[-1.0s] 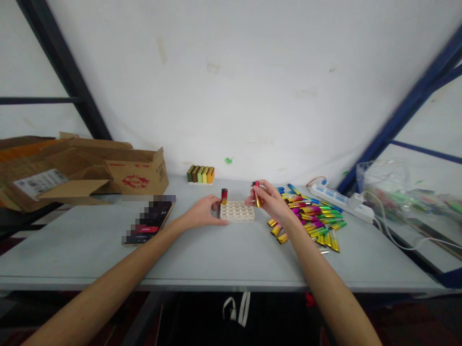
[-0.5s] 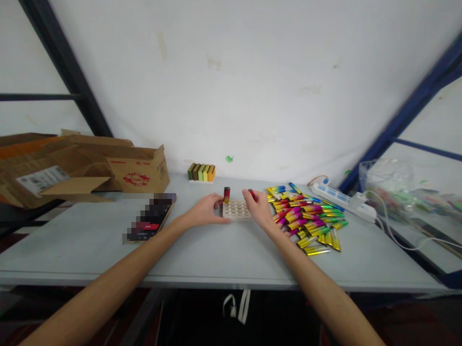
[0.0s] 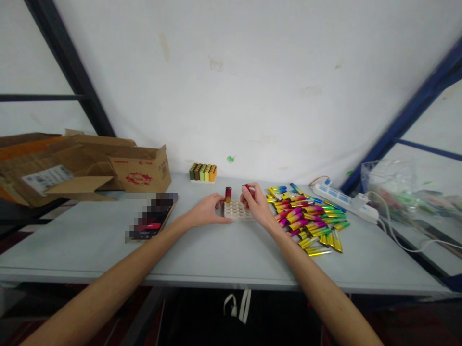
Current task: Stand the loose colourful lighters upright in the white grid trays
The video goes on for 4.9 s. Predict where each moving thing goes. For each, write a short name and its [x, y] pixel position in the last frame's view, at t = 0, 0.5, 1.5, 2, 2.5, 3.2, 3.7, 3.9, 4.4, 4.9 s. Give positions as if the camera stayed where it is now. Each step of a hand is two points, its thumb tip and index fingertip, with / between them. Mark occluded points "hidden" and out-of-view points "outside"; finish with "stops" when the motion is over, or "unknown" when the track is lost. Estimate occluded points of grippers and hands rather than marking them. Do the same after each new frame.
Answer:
red and gold lighter: [250, 191] [231, 199] [228, 198] [228, 198] [228, 198] [228, 198] [228, 198] [228, 198] [228, 198] hidden
red and gold lighter: hidden hidden hidden [273, 217] [269, 212] [245, 193] [248, 199] [248, 199] [238, 202] [230, 202]
right hand: [242, 190]/[241, 192] [234, 196]/[234, 195] [260, 201]/[258, 201] [282, 218]/[279, 217] [274, 213]/[273, 209] [240, 186]/[239, 191] [238, 195]/[244, 207] [238, 196]/[243, 207] [235, 196]/[236, 194] [232, 199]/[231, 196]

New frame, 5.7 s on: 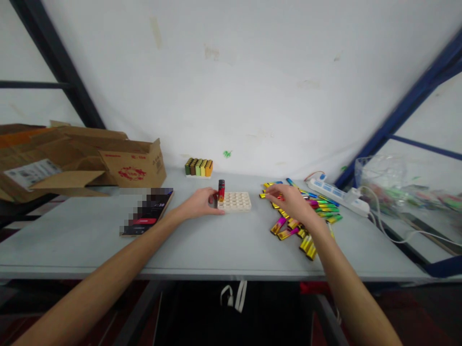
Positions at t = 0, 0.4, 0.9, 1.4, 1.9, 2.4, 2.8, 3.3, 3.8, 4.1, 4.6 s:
red and gold lighter: hidden [283, 196] [281, 194] [274, 186] [240, 183] [242, 193] [240, 192] [241, 195] [235, 193] [228, 197] [226, 198]
right hand: [267, 195]/[265, 195] [284, 199]/[281, 200] [283, 200]/[279, 198] [274, 184]/[273, 184] [238, 177]/[238, 180] [241, 184]/[244, 199] [237, 182]/[240, 199] [238, 183]/[241, 199] [231, 189]/[232, 186] [226, 192]/[228, 193] [221, 200]/[227, 201]

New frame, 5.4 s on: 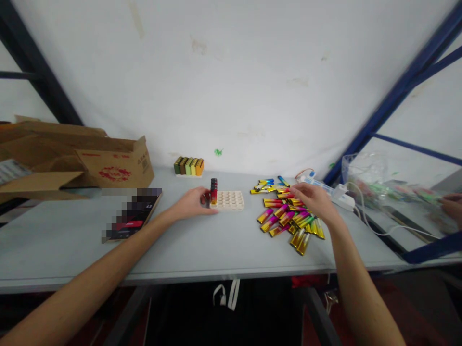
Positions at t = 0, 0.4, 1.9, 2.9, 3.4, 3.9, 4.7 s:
red and gold lighter: [273, 203] [274, 203] [246, 188] [239, 192] [221, 201] [215, 199] [213, 201]
right hand: [290, 190]/[289, 192] [277, 201]/[274, 199] [237, 184]/[246, 196] [230, 190]/[234, 194] [222, 195]/[223, 197] [216, 199]/[219, 200] [273, 202]/[271, 202]

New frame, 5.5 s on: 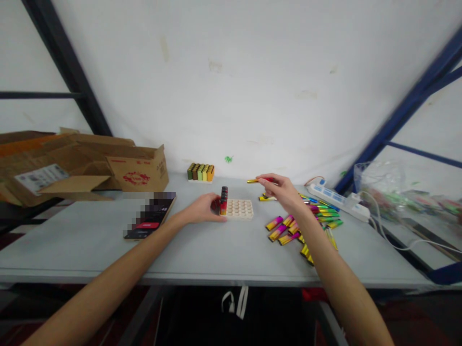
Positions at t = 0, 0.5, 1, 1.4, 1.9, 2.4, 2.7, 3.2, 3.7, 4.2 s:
red and gold lighter: [260, 180] [245, 190] [247, 196] [243, 197] [242, 193] [235, 195] [233, 195] stops
right hand: [260, 181]/[257, 181] [237, 188]/[241, 192] [244, 187]/[246, 202] [241, 188]/[242, 203] [241, 186]/[234, 187] [231, 194]/[234, 192] [229, 195]/[233, 190] [233, 202]/[231, 191] [317, 202]/[315, 194] [308, 206]/[303, 202]

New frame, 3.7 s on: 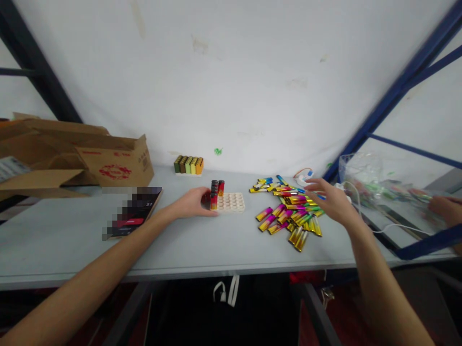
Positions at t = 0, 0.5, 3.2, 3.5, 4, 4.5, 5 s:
red and gold lighter: hidden hidden [235, 188] [227, 190] [223, 193] stops
right hand: [305, 192]/[303, 184] [297, 197]/[291, 193] [234, 182]/[230, 184] [229, 185]/[230, 186] [221, 191]/[222, 189] [230, 193]/[231, 190] [282, 191]/[278, 192]

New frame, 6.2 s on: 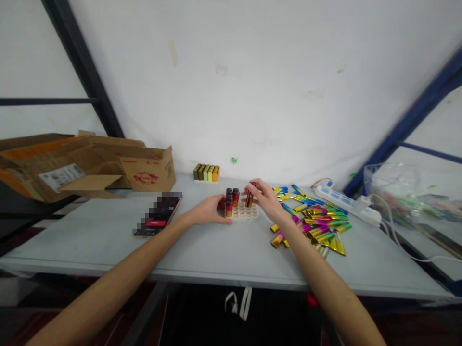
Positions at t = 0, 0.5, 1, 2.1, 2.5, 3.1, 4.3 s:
red and gold lighter: [250, 196] [256, 196] [254, 193] [236, 201] stops
right hand: [248, 185]/[248, 188] [247, 190]/[256, 203] [246, 191]/[247, 197] [235, 200]/[236, 197] [239, 207]/[241, 203] [310, 199]/[307, 197] [308, 207]/[308, 206]

